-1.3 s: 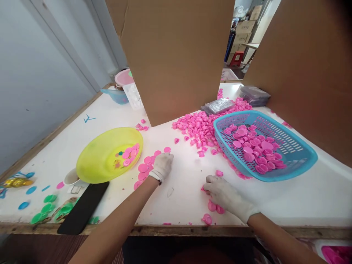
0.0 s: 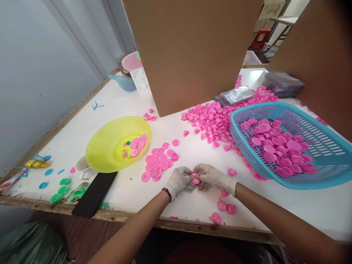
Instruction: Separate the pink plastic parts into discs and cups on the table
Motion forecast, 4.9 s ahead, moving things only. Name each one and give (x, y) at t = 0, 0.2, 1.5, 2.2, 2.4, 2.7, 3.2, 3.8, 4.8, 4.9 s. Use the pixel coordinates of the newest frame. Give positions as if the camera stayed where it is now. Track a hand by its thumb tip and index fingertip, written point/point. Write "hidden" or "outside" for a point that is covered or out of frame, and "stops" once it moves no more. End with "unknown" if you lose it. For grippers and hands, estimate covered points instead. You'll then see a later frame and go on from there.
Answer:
pink plastic cup: (195, 180) (196, 179) (227, 179) hidden hidden hidden hidden hidden hidden hidden
pink plastic cup: (232, 172) (232, 172) hidden (221, 170) (211, 178) (209, 176) (209, 178) (208, 175) hidden hidden
pink plastic cup: (224, 193) (224, 193) (224, 193) (224, 193) (224, 193) (224, 193) (224, 193) (224, 193) (224, 191) (214, 189)
pink plastic disc: (175, 143) (175, 143) (175, 143) (175, 143) (178, 144) (181, 145) (208, 174) (208, 176) hidden hidden
left hand: (197, 175)/(193, 176) (194, 174)/(192, 176) (218, 179)/(218, 181) (184, 159)/(187, 157) (176, 143)/(177, 142) (181, 146)/(181, 145) (208, 174)/(206, 175) (209, 173)/(206, 170) (174, 153)/(174, 154) (179, 157)/(181, 159)
right hand: (195, 178)/(194, 175) (195, 176)/(195, 176) (236, 181)/(224, 175) (224, 173)/(218, 170) (214, 180)/(209, 179) (213, 170)/(207, 167) (211, 177)/(210, 177) (207, 171)/(209, 171) (233, 190)/(228, 190) (222, 187)/(218, 187)

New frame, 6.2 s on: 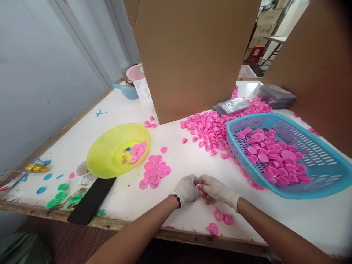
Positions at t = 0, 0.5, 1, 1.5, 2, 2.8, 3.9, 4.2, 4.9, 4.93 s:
pink plastic cup: (219, 215) (219, 215) (206, 200) (196, 188) (196, 190) hidden hidden hidden hidden hidden
pink plastic cup: (228, 219) (228, 219) (228, 219) (228, 219) (228, 219) (228, 219) (194, 196) (194, 197) hidden hidden
pink plastic disc: hidden (166, 172) (171, 170) (202, 186) (197, 191) hidden hidden hidden hidden hidden
left hand: (201, 195)/(199, 189) (166, 170)/(167, 170) (169, 167)/(170, 171) (193, 181)/(191, 183) (199, 185)/(193, 186) (164, 171)/(163, 171) (198, 191)/(191, 193) (197, 193)/(191, 194) (169, 169)/(168, 169) (169, 169)/(167, 168)
right hand: (199, 189)/(198, 188) (230, 179)/(226, 178) unknown

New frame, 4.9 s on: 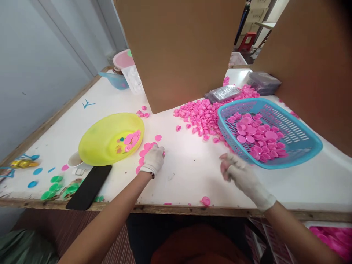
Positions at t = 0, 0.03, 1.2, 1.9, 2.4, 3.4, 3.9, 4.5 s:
pink plastic cup: (206, 201) (206, 201) (191, 179) hidden hidden hidden hidden hidden
pink plastic cup: hidden hidden hidden hidden (201, 141) (190, 166) (191, 164) (189, 167)
pink plastic disc: hidden hidden hidden hidden (169, 153) (177, 170) (188, 162) (189, 169)
left hand: (164, 154)/(163, 154) (163, 154)/(162, 153) (188, 179)/(187, 177) (162, 140)/(164, 141) (167, 150)/(168, 150) (176, 167)/(174, 170) (186, 161)/(185, 161) (191, 166)/(189, 164)
right hand: (224, 170)/(222, 163) (222, 179)/(219, 173) (190, 177)/(189, 177) (231, 142)/(226, 141) (200, 148)/(199, 150) (190, 167)/(188, 166) (193, 162)/(193, 163) (189, 165)/(190, 166)

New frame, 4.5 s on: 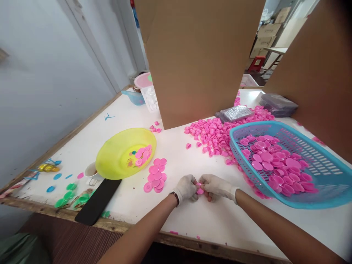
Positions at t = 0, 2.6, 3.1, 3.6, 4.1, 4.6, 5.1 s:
yellow plastic bowl: (126, 153) hidden (137, 136) (116, 135) stops
bunch of pink discs: (143, 155) (143, 155) (143, 155) (143, 155) (170, 181) (169, 184) (171, 186)
handful of pink cups: hidden hidden hidden hidden hidden (207, 148) (208, 177)

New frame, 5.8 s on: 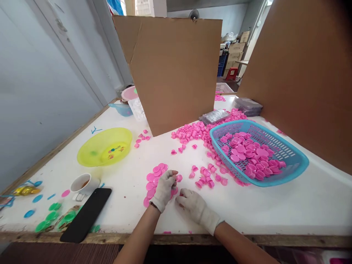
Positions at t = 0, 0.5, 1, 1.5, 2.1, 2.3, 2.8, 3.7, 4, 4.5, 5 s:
handful of pink cups: (206, 177) (206, 177) (207, 176) (202, 201) (202, 206) (202, 206) (198, 209) stops
left hand: (177, 178)/(177, 175) (188, 212)/(194, 212) (201, 184)/(201, 182) (185, 200)/(191, 200) (193, 219)/(194, 212) (195, 215)/(196, 208) (193, 177)/(193, 176) (193, 170)/(195, 167) (191, 178)/(193, 178) (201, 166)/(202, 164) (181, 180)/(183, 170)
right hand: (183, 204)/(180, 206) (203, 215)/(203, 215) (211, 184)/(211, 186) (215, 201)/(209, 199) (208, 191)/(203, 191) (209, 190)/(204, 191) (214, 193)/(204, 185) (208, 181)/(202, 173) (203, 177)/(200, 179) (211, 180)/(212, 182) (195, 175)/(194, 174)

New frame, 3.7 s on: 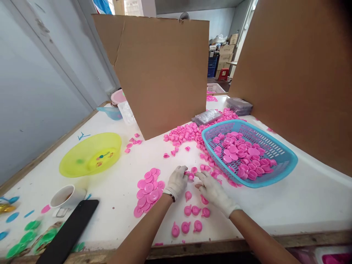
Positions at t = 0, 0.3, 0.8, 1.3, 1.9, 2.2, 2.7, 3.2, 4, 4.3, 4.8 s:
pink plastic disc: hidden hidden hidden hidden (168, 196) (177, 192) (181, 196) (178, 199) hidden hidden hidden
left hand: (185, 174)/(188, 171) (184, 183)/(186, 183) (193, 170)/(195, 167) (173, 187)/(174, 176) (164, 196)/(165, 194) (174, 192)/(177, 191) (174, 196)/(177, 200) (177, 200)/(175, 197) (162, 186)/(161, 186) (165, 188)/(164, 190) (148, 194)/(150, 196)
right hand: (201, 186)/(194, 177) (196, 182)/(193, 184) (204, 184)/(205, 186) (187, 180)/(186, 179) (192, 197)/(188, 198) (183, 192)/(181, 195) (183, 194)/(181, 193) (176, 198)/(175, 195) (202, 169)/(199, 166) (185, 161)/(182, 154) (187, 154)/(186, 152)

